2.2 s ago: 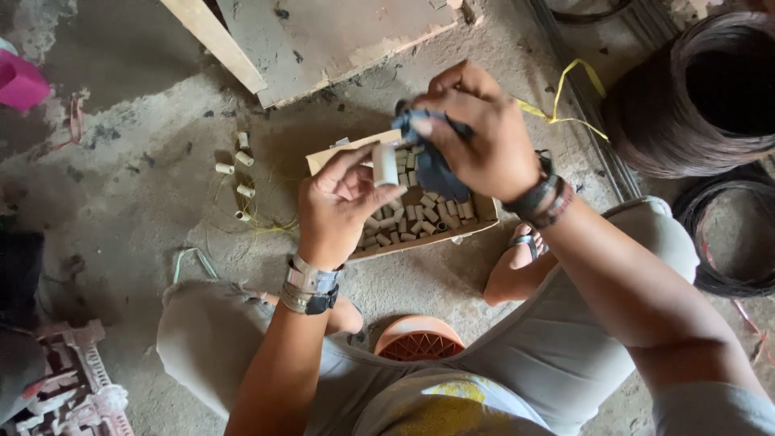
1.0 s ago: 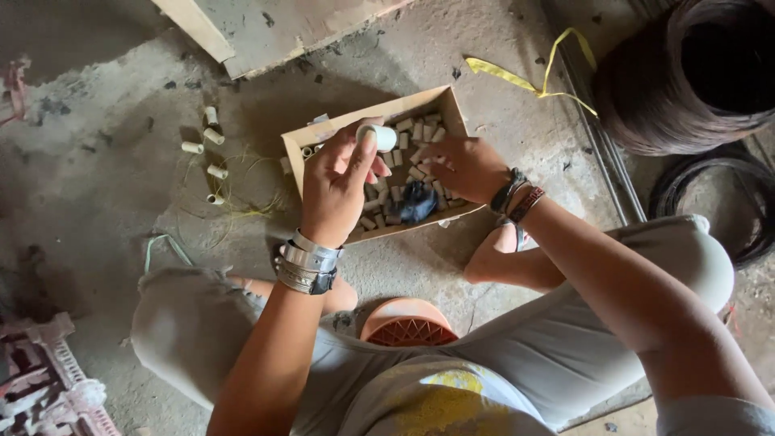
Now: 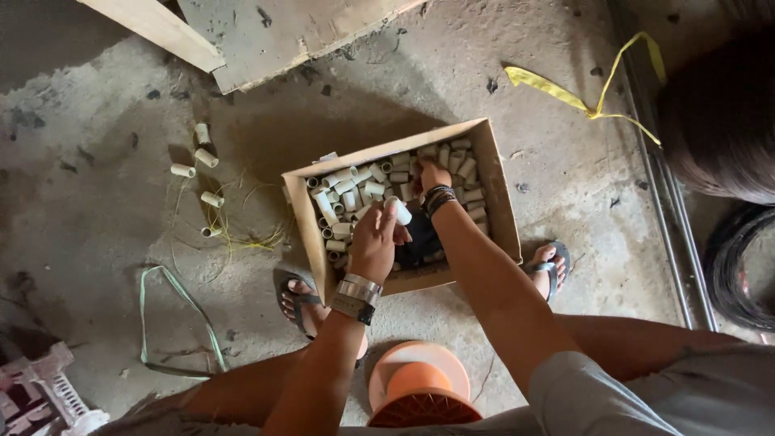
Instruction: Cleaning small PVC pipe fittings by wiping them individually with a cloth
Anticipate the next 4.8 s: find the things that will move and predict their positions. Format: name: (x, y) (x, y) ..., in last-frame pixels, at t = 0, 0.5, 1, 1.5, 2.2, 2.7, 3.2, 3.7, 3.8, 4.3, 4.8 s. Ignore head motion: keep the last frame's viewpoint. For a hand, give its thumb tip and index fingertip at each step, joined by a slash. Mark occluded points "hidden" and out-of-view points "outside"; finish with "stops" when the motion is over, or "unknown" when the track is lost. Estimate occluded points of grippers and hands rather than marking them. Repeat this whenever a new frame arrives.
short white PVC fitting: (398, 211) (388, 193) (298, 178) (311, 209) (349, 225) (325, 218) (321, 262) (328, 236) (317, 236) (319, 215) (329, 173)
yellow string of threaded PVC fittings: (357, 184) (348, 196) outside outside outside outside outside outside outside (321, 329) (347, 236)
left hand: (391, 201)/(403, 209) (381, 183)/(393, 195) (258, 218)/(280, 196) (259, 271)/(279, 228) (324, 266)/(323, 239) (283, 258)/(271, 254) unknown
right hand: (421, 171)/(427, 165) (404, 179)/(404, 176) (358, 250)/(355, 253) (370, 278)/(363, 279) (361, 262)/(369, 281) (342, 292)/(336, 254) (296, 256)/(286, 246) (291, 158)/(293, 173) (289, 197)/(284, 204) (343, 211)/(341, 205) (417, 228)/(414, 226)

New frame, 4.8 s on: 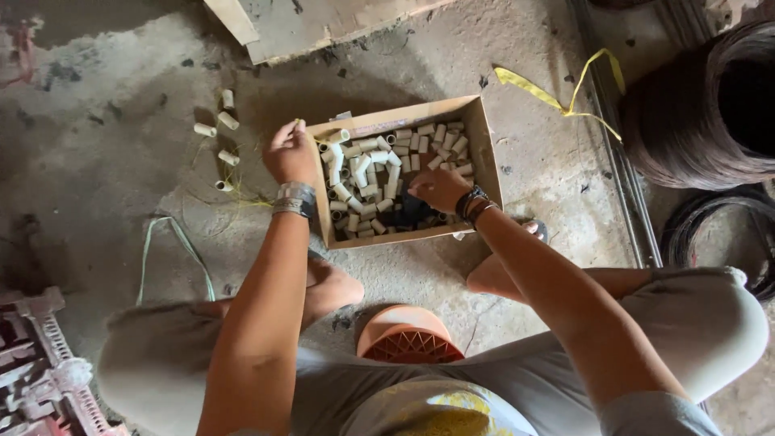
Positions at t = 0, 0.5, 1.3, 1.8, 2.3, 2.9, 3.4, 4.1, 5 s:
blue cloth: (409, 210) (407, 206) (440, 169) (437, 169) (441, 94) (438, 127) (411, 120) (416, 109) (441, 93)
short white PVC fitting: hidden hidden hidden hidden (400, 122) (407, 139) hidden hidden (381, 115)
yellow string of threaded PVC fittings: (357, 167) (393, 85) (392, 266) stops
left hand: (302, 128)/(301, 121) (299, 129)/(296, 126) (417, 192)/(413, 188) (429, 197)/(424, 196) (395, 101)/(397, 101) (405, 111)/(427, 110) (408, 144)/(410, 135) (370, 132)/(372, 71) (361, 126)/(388, 97)
right hand: (414, 184)/(411, 186) (421, 212)/(420, 195) (455, 177)/(456, 162) (442, 170)/(450, 170) (444, 94)/(453, 71) (429, 129)/(432, 84) (448, 134)/(413, 119) (447, 124)/(422, 87) (453, 100)/(450, 80)

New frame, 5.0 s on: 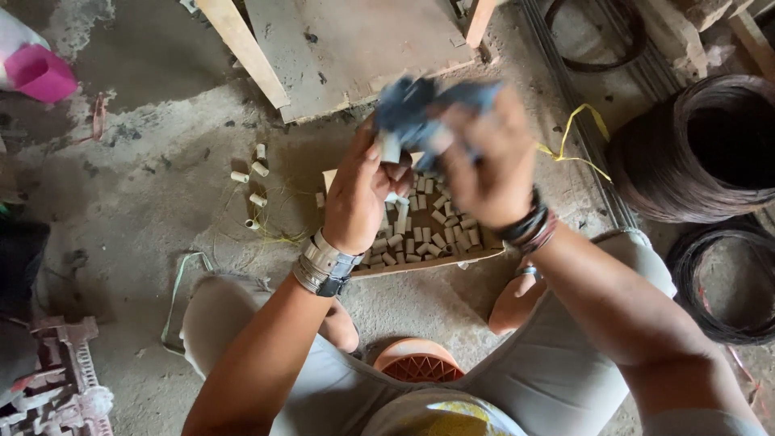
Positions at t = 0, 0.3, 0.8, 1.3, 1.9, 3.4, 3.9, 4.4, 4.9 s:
blue cloth: (424, 114) (401, 146) (416, 145) (455, 106) (412, 152) (422, 139) (405, 136) (455, 96) (407, 153)
short white PVC fitting: (390, 147) (394, 149) (401, 153) (409, 157) hidden (381, 138) (378, 135) (376, 133) (402, 134)
left hand: (374, 154)/(395, 134) (390, 181)/(403, 162) (414, 179)/(427, 172) (415, 187)/(412, 139) (426, 183)/(412, 144) (393, 164)/(384, 118) (391, 171)/(403, 149) (364, 142)/(389, 113) (382, 166)/(406, 155)
right hand: (440, 129)/(438, 116) (411, 164)/(403, 134) (423, 155)/(415, 133) (462, 112)/(461, 91) (426, 166)/(416, 142) (436, 137)/(436, 119) (413, 146)/(404, 121) (460, 87)/(455, 73) (406, 170)/(395, 146)

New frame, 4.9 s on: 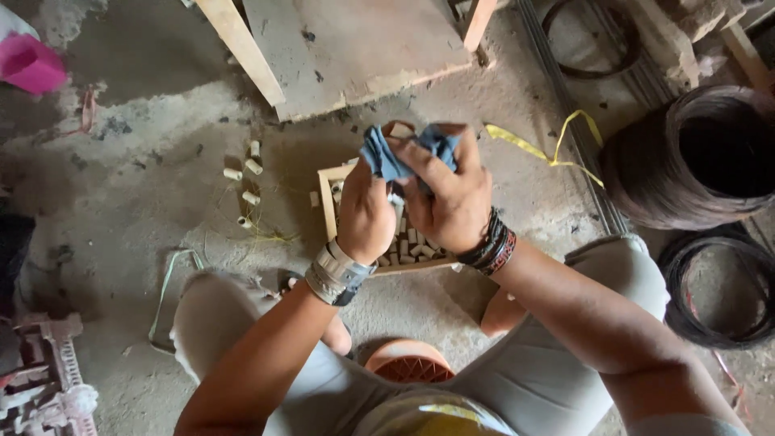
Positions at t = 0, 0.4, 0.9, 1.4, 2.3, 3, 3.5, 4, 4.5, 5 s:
blue cloth: (406, 151) (416, 141) (421, 121) (409, 141) (431, 110) (411, 150) (447, 110) (435, 126) (392, 162) (420, 153)
short white PVC fitting: (401, 132) (406, 143) (413, 158) (412, 156) (409, 152) (398, 146) (390, 141) (404, 159) (395, 161) (385, 164)
left hand: (380, 164)/(404, 153) (390, 158)/(414, 136) (409, 173)/(418, 155) (392, 170)/(385, 141) (395, 156)/(413, 131) (394, 166)/(408, 183) (380, 142)/(406, 144) (392, 156)/(410, 179) (379, 160)/(386, 167) (356, 140)/(388, 169)
right hand: (404, 168)/(394, 144) (430, 139)/(413, 122) (430, 117)/(427, 101) (416, 146)/(416, 126) (441, 114)/(435, 98) (422, 150)/(408, 132) (456, 112)/(453, 86) (440, 143)/(439, 117) (399, 179)/(390, 157) (421, 160)/(419, 136)

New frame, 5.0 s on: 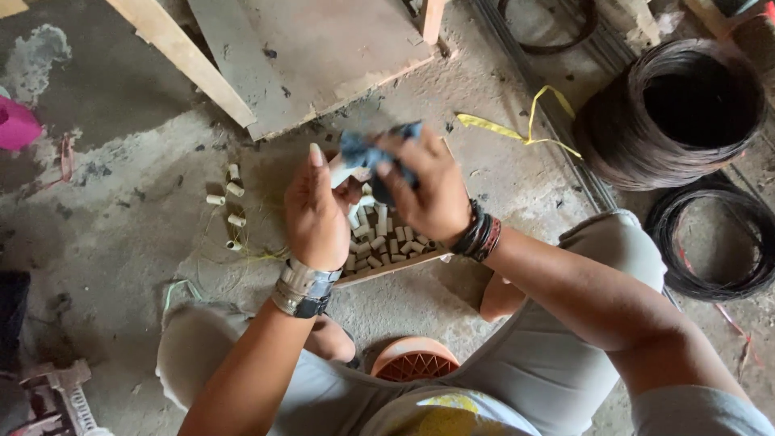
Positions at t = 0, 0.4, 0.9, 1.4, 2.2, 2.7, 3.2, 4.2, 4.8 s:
blue cloth: (378, 155) (382, 192) (367, 169) (388, 221) (372, 211) (398, 203) (364, 191) (387, 200) (384, 214)
short white PVC fitting: (343, 171) (335, 169) (339, 168) (341, 168) (340, 166) (344, 161) (347, 170) (367, 176) (367, 184)
left hand: (309, 152)/(348, 175) (317, 153)/(331, 164) (309, 146)/(346, 170) (350, 173)/(346, 166) (350, 158)/(350, 154) (367, 164)/(356, 144) (356, 175)/(347, 151) (381, 183)/(365, 164) (369, 191)/(370, 168)
right hand: (381, 161)/(373, 139) (382, 178)/(366, 163) (381, 178)/(354, 166) (379, 197)/(355, 180) (370, 187)/(355, 168) (384, 188)/(378, 172) (401, 179)/(372, 164) (418, 193)/(401, 159) (399, 201)/(383, 179)

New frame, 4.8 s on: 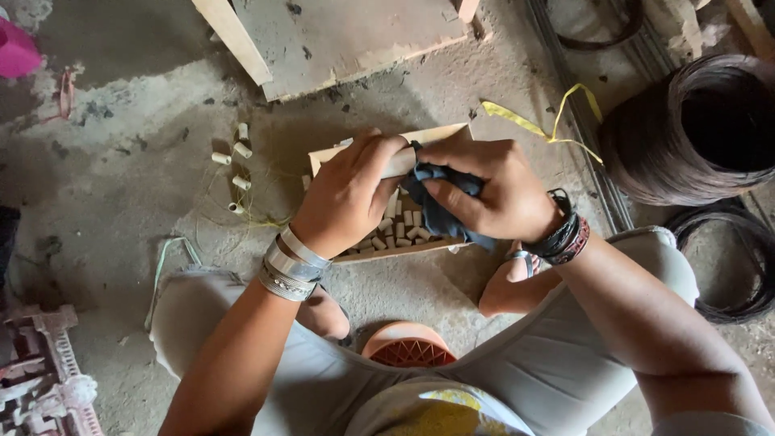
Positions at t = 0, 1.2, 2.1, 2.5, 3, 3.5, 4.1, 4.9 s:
blue cloth: (446, 200) (436, 187) (444, 213) (423, 221) (441, 218) stops
short white PVC fitting: (398, 162) hidden (422, 169) (405, 188) (395, 207) (390, 207) (374, 181) (331, 161)
yellow string of threaded PVC fittings: (391, 206) (391, 206) (391, 206) (391, 206) (391, 206) (355, 199) (355, 178) (357, 210)
left hand: (399, 170)/(405, 145) (400, 160)/(411, 139) (428, 180)/(429, 198) (415, 193)/(409, 178) (405, 212)/(396, 198) (400, 208)/(392, 199) (386, 190)/(379, 186) (344, 168)/(325, 134)
right hand: (432, 185)/(418, 159) (427, 157)/(421, 132) (425, 168)/(424, 157) (426, 203)/(426, 200) (394, 194)/(403, 194) (398, 176)/(398, 187) (384, 160)/(381, 165) (347, 175)/(344, 169)

